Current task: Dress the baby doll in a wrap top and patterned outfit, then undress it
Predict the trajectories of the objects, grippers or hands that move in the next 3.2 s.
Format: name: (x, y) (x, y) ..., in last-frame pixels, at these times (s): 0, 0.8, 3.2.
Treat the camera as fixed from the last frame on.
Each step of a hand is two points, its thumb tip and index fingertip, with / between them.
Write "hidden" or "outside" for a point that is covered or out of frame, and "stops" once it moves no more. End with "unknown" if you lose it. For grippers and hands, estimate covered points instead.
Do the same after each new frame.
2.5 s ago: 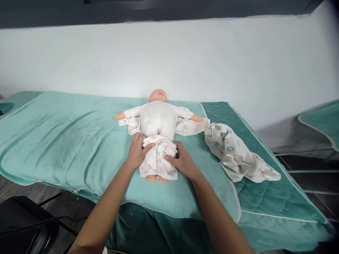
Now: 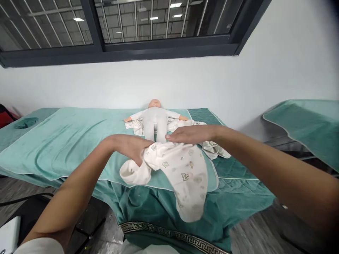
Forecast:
baby doll: (155, 119) (155, 119) (111, 118)
floral baby pants: (175, 169) (144, 147) (142, 148)
right hand: (167, 143)/(178, 148) (140, 112)/(145, 119) unknown

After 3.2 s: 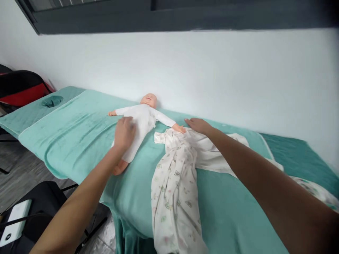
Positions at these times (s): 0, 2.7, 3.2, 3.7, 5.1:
floral baby pants: (176, 190) (47, 220) (44, 222) (40, 225) (40, 225)
floral baby top: (209, 152) (32, 229) (30, 234) (27, 239) (27, 239)
white wrap top with teal print: (310, 189) (310, 189) (310, 189) (310, 189) (209, 170)
baby pants with teal print: (329, 201) (329, 201) (329, 201) (329, 201) (233, 177)
left hand: (138, 126)/(135, 122) (36, 233)/(31, 225) unknown

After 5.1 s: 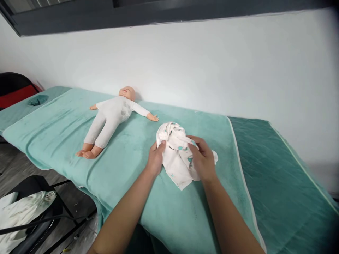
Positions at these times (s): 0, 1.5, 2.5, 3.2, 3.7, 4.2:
white wrap top with teal print: (176, 152) (177, 155) (174, 177) (170, 182) (184, 176) (177, 167)
baby pants with teal print: (199, 157) (266, 187) (288, 211) stops
left hand: (166, 141)/(167, 137) (166, 143)/(166, 140) (105, 152)/(130, 140) (106, 162)/(127, 151) (116, 153)/(123, 151) (136, 137)/(135, 139)
right hand: (191, 143)/(189, 139) (265, 190)/(280, 192) (216, 187)/(241, 195) (248, 201)/(258, 207) (287, 200)/(260, 183) (223, 155)/(222, 157)

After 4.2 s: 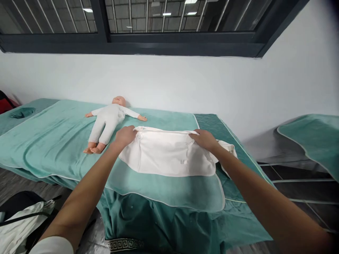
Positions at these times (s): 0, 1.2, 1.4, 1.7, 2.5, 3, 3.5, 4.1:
white wrap top with teal print: (167, 152) (163, 143) stops
left hand: (136, 130)/(134, 133) (156, 130)/(151, 125) (156, 130)/(151, 125) (156, 133)/(150, 127) (153, 151)/(148, 142) (141, 152)/(139, 145) (132, 137)/(130, 132) (132, 137)/(130, 133)
right hand: (192, 134)/(192, 136) (168, 132)/(170, 127) (167, 132)/(169, 127) (166, 133)/(165, 129) (173, 165)/(170, 155) (174, 176)/(172, 160) (174, 175)/(172, 163) (186, 139)/(188, 135)

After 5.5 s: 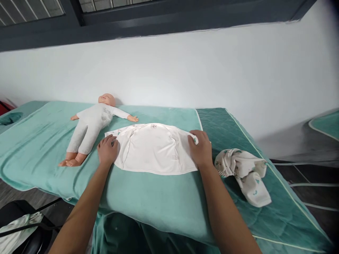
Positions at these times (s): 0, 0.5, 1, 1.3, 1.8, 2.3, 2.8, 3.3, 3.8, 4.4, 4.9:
baby doll: (95, 119) (95, 119) (95, 119) (95, 119) (95, 119) (95, 119) (95, 119) (95, 119) (95, 119) (98, 120) (133, 123)
white wrap top with teal print: (154, 149) (152, 149) (152, 149) (152, 149) (151, 150) (151, 150) (151, 148) (146, 150) stops
left hand: (116, 141)/(117, 137) (115, 141)/(117, 137) (115, 141)/(117, 138) (115, 141)/(117, 138) (117, 141)/(119, 137) (134, 136)/(136, 128) (131, 145)/(133, 136) (119, 183)/(121, 168) (65, 174)/(59, 159) (83, 122)/(94, 130) (116, 127)/(128, 127)
right hand: (191, 137)/(190, 133) (180, 140)/(177, 133) (173, 146)/(170, 136) (171, 150)/(163, 143) (171, 145)/(170, 138) (169, 146)/(170, 136) (170, 147)/(171, 137) (178, 198)/(180, 180) (133, 149)/(133, 137) (104, 104)/(114, 104) (137, 101)/(148, 100)

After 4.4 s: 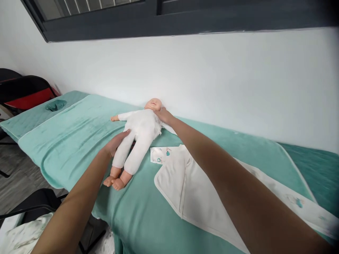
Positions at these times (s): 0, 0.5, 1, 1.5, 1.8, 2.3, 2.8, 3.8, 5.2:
baby doll: (142, 127) (207, 151) (233, 176) (228, 184) (218, 175) (235, 184) (242, 183) (237, 179) (240, 183)
white wrap top with teal print: (207, 194) (207, 194) (207, 194) (210, 193) (192, 188) (194, 189) (196, 189) (198, 189) (200, 189)
left hand: (131, 130)/(138, 139) (203, 163)/(200, 156) (236, 199)/(219, 176) (202, 168)/(206, 172) (194, 164)/(200, 164) (182, 155)/(181, 156) (177, 156)/(174, 153) (188, 160)/(188, 164) (193, 163)/(190, 162)
right hand: (153, 108)/(160, 109) (219, 119)/(222, 118) (247, 144)/(247, 135) (199, 149)/(198, 136) (180, 151)/(178, 144) (188, 153)/(188, 147) (192, 160)/(196, 157) (188, 158)/(192, 155) (284, 167)/(284, 159)

